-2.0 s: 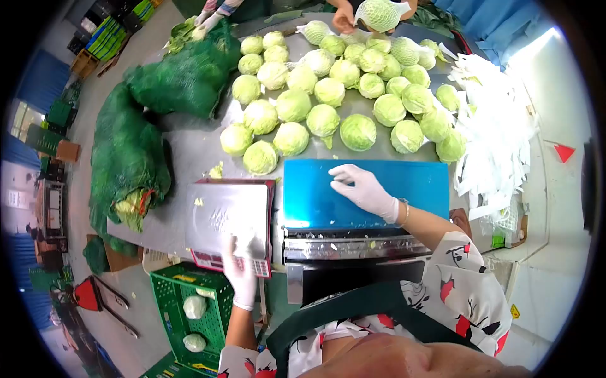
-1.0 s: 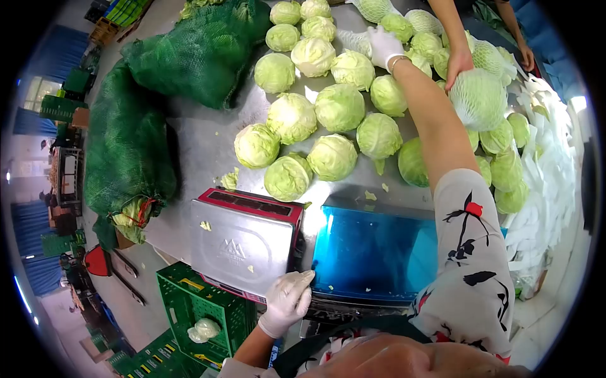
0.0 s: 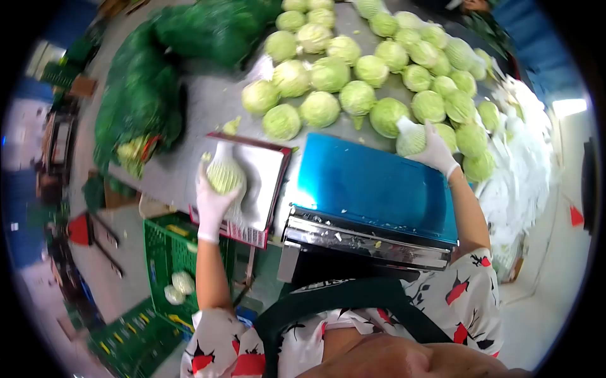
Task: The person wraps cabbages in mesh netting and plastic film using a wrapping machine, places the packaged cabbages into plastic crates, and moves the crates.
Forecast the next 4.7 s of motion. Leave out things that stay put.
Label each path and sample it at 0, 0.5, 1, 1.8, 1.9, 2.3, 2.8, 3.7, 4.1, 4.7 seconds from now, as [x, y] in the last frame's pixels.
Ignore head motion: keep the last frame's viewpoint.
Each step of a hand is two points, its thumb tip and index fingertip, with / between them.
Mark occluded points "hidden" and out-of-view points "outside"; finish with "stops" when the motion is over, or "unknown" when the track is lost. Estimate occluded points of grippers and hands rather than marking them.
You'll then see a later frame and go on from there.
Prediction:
cabbage in white mesh net: [412, 140] [413, 137] [409, 140] [426, 155] [427, 152] [447, 129] [404, 218] [398, 213] [398, 213] [365, 301]
left hand: [238, 187]/[199, 163] [288, 247]/[270, 225] [355, 258]/[357, 243] [420, 156]/[402, 143] [422, 160]/[410, 146] [438, 128]/[429, 105] [396, 197]/[382, 187] [317, 311]/[327, 310] [366, 235]/[382, 173] [360, 311]/[361, 293]
right hand: [408, 154]/[429, 117] [415, 140]/[425, 128] [400, 152]/[420, 129] [435, 141]/[419, 145] [432, 140]/[417, 140] [457, 152]/[442, 150] [402, 231]/[425, 197] [423, 316]/[421, 310] [408, 248]/[432, 199] [391, 302]/[375, 289]

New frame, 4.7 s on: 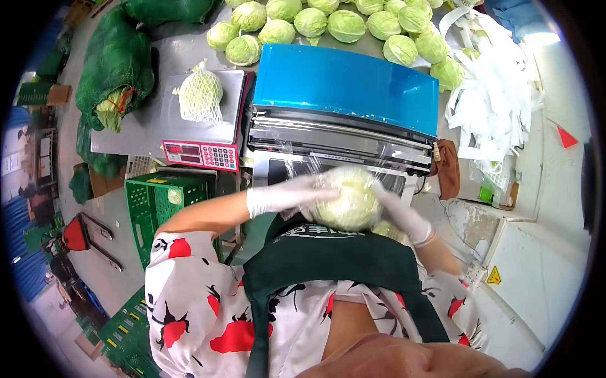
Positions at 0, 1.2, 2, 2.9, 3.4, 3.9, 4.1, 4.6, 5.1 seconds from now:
cabbage in white mesh net: [347, 198] [335, 219] [165, 226] [157, 209] stops
cabbage in white mesh net: hidden hidden outside [353, 41] [364, 94] [364, 94] [364, 94] [363, 102] [328, 204]
left hand: [337, 192]/[339, 184] [310, 214]/[314, 205] [140, 224]/[151, 207] [295, 45]/[285, 28] [281, 115]/[258, 86] [282, 181]/[294, 172] [295, 170]/[296, 80] [353, 111]/[344, 78] [312, 201]/[314, 202]
right hand: [375, 184]/[356, 183] [314, 205]/[307, 206] [340, 8]/[373, 1] [364, 69]/[364, 16] [417, 136]/[443, 119] [408, 195]/[406, 193] [450, 173]/[451, 147] [380, 108]/[377, 90] [351, 205]/[337, 209]

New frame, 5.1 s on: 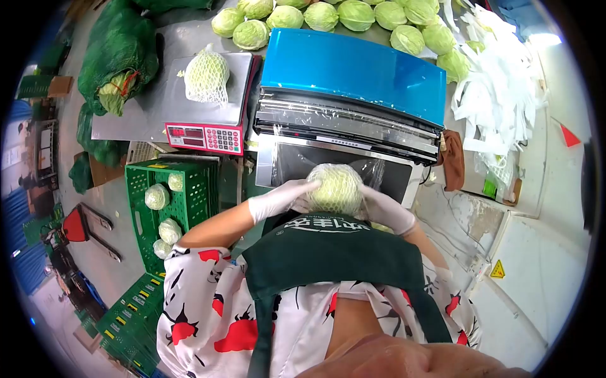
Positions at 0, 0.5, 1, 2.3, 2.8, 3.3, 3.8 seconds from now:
cabbage in white mesh net: [206, 75] [206, 75] [206, 75] [344, 65] [354, 70] [354, 70] [362, 95]
cabbage in white mesh net: [334, 189] [332, 201] [351, 202] [174, 215] stops
left hand: [319, 184]/[321, 186] [289, 195]/[295, 198] [306, 169]/[299, 140] [321, 80]/[313, 51] [294, 115]/[277, 87] [315, 94]/[287, 8] [349, 100]/[342, 82]
right hand: [360, 188]/[344, 193] [376, 204]/[369, 213] [319, 195]/[311, 190] [337, 68]/[351, 45] [399, 131]/[416, 126] [433, 122]/[441, 72] [374, 107]/[375, 87]

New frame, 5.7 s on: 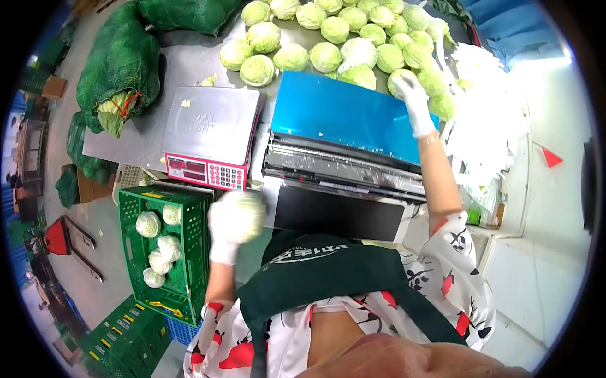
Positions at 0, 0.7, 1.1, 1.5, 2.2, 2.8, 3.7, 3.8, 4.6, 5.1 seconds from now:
cabbage in white mesh net: [241, 216] [204, 236] [189, 243] [177, 250] stops
cabbage in white mesh net: [359, 53] [357, 46] [378, 78] [383, 121] [378, 123] [375, 117] [343, 216] [343, 215] [333, 244] [364, 249]
left hand: [240, 211]/[243, 199] [162, 183]/[154, 178] [342, 102]/[328, 65] [363, 134]/[350, 94] [298, 154]/[293, 134] [356, 143]/[367, 83] [333, 211]/[333, 213] [331, 217]/[330, 210] [320, 241]/[320, 244] [338, 215]/[336, 212]
right hand: [392, 80]/[398, 77] [370, 33]/[360, 34] [400, 63]/[381, 62] [411, 125]/[409, 119] [404, 177]/[402, 170] [383, 143]/[396, 93] [366, 211]/[349, 209] [370, 220]/[354, 213] [347, 245]/[347, 248] [345, 236]/[338, 238]

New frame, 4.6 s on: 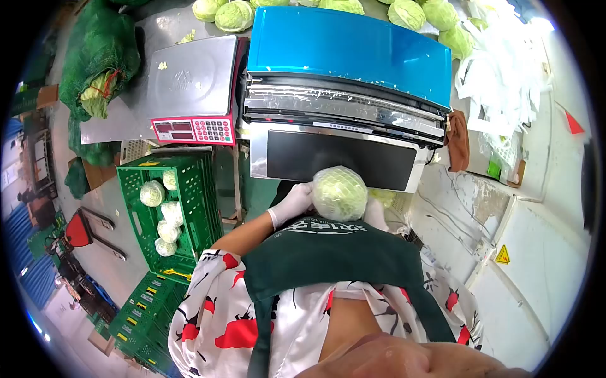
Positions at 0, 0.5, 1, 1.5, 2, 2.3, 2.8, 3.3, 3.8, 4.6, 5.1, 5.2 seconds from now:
cabbage in white mesh net: [339, 194] [370, 199] [266, 184] [177, 233] [181, 236] stops
cabbage in white mesh net: outside outside outside outside outside [372, 15] [381, 47] [381, 47] [381, 47] [357, 173] [342, 168] [342, 162]
left hand: [320, 192]/[320, 195] [323, 159]/[319, 157] [229, 181]/[246, 165] [151, 240]/[155, 238] [133, 147]/[132, 142] [343, 27]/outside [325, 61]/[299, 18] [282, 94]/[265, 67] [328, 98]/[330, 11] [350, 166]/[349, 151] [307, 184]/[312, 164] [296, 181]/[302, 163]
right hand: [354, 195]/[353, 198] [339, 186]/[332, 189] [322, 71]/[335, 42] outside outside outside [419, 58]/[420, 54] [409, 106]/[422, 103] [483, 140]/[486, 107] [382, 169]/[370, 172] [373, 187]/[367, 177] [381, 186]/[378, 181]

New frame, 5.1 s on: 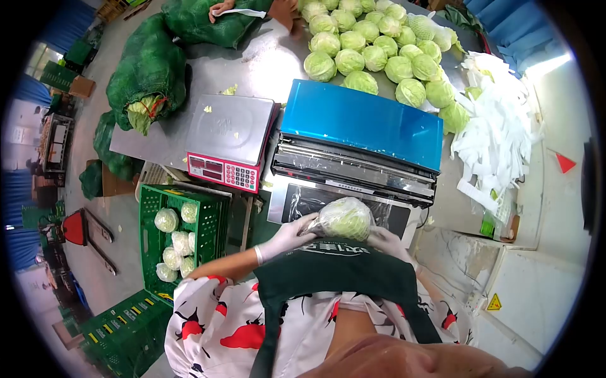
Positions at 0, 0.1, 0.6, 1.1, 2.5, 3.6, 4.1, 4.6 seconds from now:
cabbage in white mesh net: [345, 220] [346, 216] [341, 241] [325, 245] hidden hidden [183, 257] [183, 257]
bare green cabbage: hidden hidden hidden hidden hidden [231, 121] [223, 116] [206, 130]
white foam mesh sleeve: hidden hidden hidden hidden hidden hidden [467, 117] [273, 209]
left hand: [315, 231]/[321, 216] [306, 228]/[313, 213] [320, 244]/[318, 246] [322, 195]/[327, 182] [351, 122]/[361, 103] [226, 113]/[218, 108] [239, 133]/[216, 120] [271, 179]/[257, 151]
right hand: [369, 238]/[365, 230] [376, 238]/[374, 235] [351, 245]/[350, 245] [333, 208]/[330, 199] [416, 66]/[434, 54] [486, 105]/[488, 102] [472, 86]/[464, 82] [285, 156]/[285, 156]

